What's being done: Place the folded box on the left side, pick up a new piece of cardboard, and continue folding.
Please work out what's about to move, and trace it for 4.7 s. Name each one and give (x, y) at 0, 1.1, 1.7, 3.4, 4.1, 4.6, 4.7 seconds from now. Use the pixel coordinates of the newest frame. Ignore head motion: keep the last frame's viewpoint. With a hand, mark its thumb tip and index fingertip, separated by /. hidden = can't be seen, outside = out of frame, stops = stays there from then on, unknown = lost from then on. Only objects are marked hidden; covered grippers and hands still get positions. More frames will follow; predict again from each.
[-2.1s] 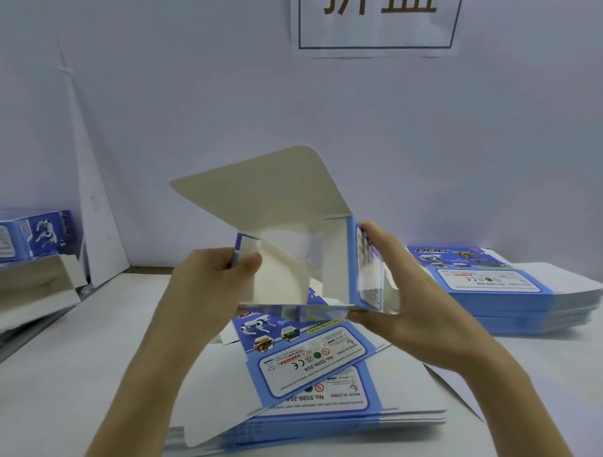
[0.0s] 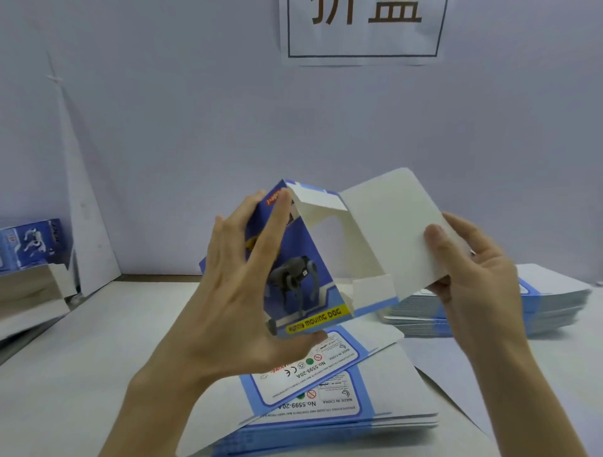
blue robot dog toy box: (297, 264) (270, 287) (295, 289) (269, 273) (302, 309) (335, 347) (331, 350)
left hand: (343, 340)/(305, 193) (342, 335)/(326, 238) (353, 353)/(342, 236) (334, 299)/(299, 199) unknown
right hand: (431, 226)/(427, 214) (393, 232)/(381, 227) (439, 244)/(413, 236) (324, 290)/(333, 207) unknown

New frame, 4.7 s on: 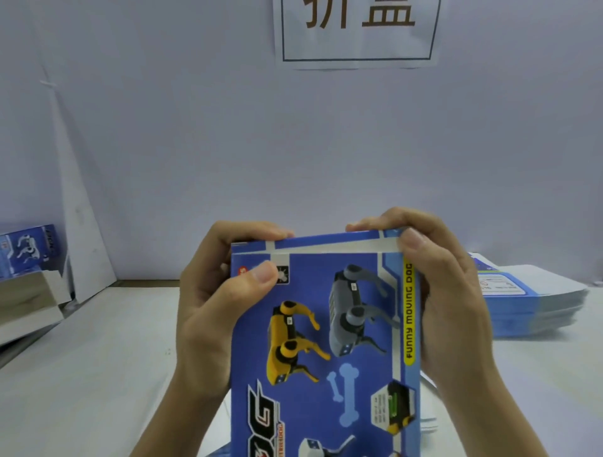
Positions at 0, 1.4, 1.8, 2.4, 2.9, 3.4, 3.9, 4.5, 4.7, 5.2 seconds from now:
blue robot dog toy box: (325, 358) hidden (285, 299) (302, 302) (285, 287) (329, 319) (292, 333) (292, 326) (287, 338) (285, 331)

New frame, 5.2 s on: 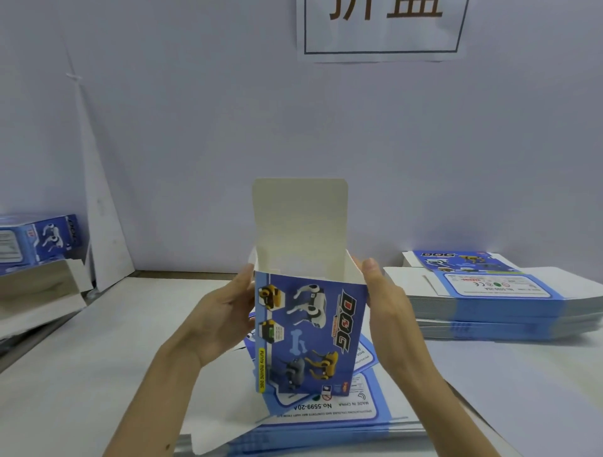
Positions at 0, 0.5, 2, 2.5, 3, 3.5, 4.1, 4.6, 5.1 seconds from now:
blue robot dog toy box: (307, 325) (325, 284) (330, 287) (316, 294) (317, 277) (352, 238) (362, 242) (356, 242) (99, 155)
left hand: (250, 271)/(283, 273) (332, 292)/(304, 231) (354, 352)/(325, 229) (352, 352)/(336, 239) (360, 330)/(310, 221) (309, 244)/(299, 233) (321, 263)/(330, 286) (327, 261)/(329, 263) (67, 188)/(95, 186)
right hand: (362, 262)/(331, 281) (349, 279)/(393, 241) (441, 242)/(455, 217) (431, 240)/(429, 221) (441, 236)/(444, 218) (365, 292)/(374, 232) (385, 281)/(387, 241) (372, 274)/(385, 236) (353, 284)/(349, 253)

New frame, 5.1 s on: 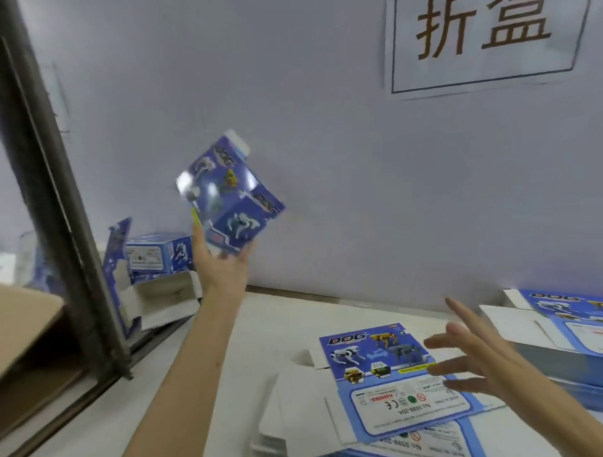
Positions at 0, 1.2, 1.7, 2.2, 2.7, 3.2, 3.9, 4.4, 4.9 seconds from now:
blue robot dog toy box: (229, 196) (186, 234) stops
blue robot dog toy box: (391, 382) (382, 367) (449, 284) (481, 307) (456, 302) (456, 304) (457, 298) (483, 296) (465, 309)
left hand: (206, 220)/(221, 218) (329, 292)/(324, 300) (381, 269)/(371, 251) (447, 299)/(443, 277) (398, 284)/(384, 272) (401, 287)/(384, 274) (455, 321)/(389, 257) (433, 373)/(413, 281) (425, 371)/(429, 283)
right hand: (447, 322)/(439, 288) (445, 358)/(482, 356) (483, 287)/(500, 272) (471, 307)/(455, 294) (515, 299)/(496, 305) (515, 298)/(499, 305) (487, 298)/(485, 306) (602, 266)/(506, 265) (501, 295)/(492, 284)

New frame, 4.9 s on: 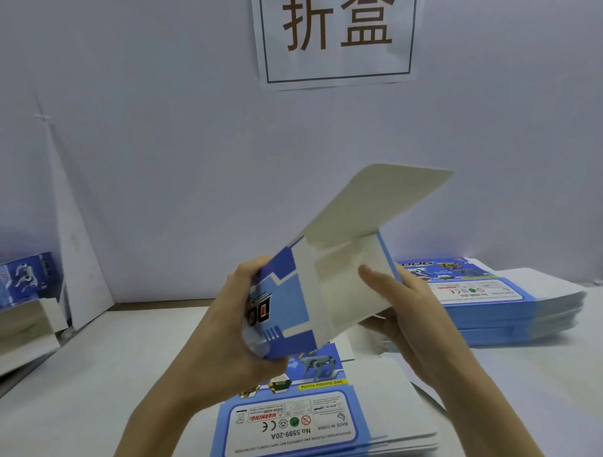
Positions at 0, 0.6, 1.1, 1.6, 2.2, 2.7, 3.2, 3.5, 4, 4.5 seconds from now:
blue robot dog toy box: (320, 292) (311, 293) (309, 292) (320, 325) (321, 289) (304, 296) (287, 297) (296, 297) (293, 265) (271, 289)
left hand: (299, 359)/(289, 273) (284, 353)/(270, 273) (276, 345)/(264, 250) (307, 319)/(294, 246) (290, 287)/(298, 251) (270, 269)/(277, 292) (231, 282)/(230, 314) (232, 284)/(245, 311) (335, 341)/(250, 229) (302, 346)/(244, 232)
right hand: (356, 273)/(348, 264) (350, 277)/(344, 275) (336, 302)/(335, 295) (358, 280)/(362, 301) (366, 282)/(365, 308) (353, 288)/(362, 319) (331, 293)/(322, 304) (332, 295)/(327, 296) (352, 283)/(349, 285) (400, 247)/(383, 254)

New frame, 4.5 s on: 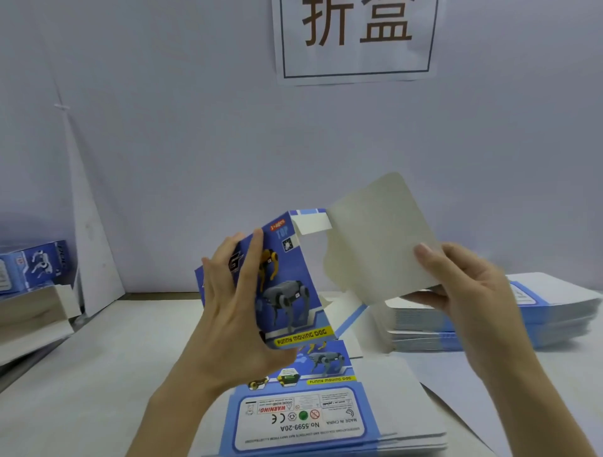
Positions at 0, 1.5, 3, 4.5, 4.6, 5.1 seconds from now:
blue robot dog toy box: (287, 283) (314, 278) (291, 284) (277, 270) (308, 250) (315, 297)
left hand: (316, 340)/(262, 225) (327, 352)/(277, 224) (333, 346)/(288, 229) (306, 331)/(302, 236) (313, 315)/(268, 218) (270, 299)/(233, 225)
right hand: (419, 245)/(401, 252) (432, 245)/(441, 224) (377, 253)/(366, 223) (324, 303)/(345, 234) (347, 287)/(352, 243) (392, 270)/(394, 249)

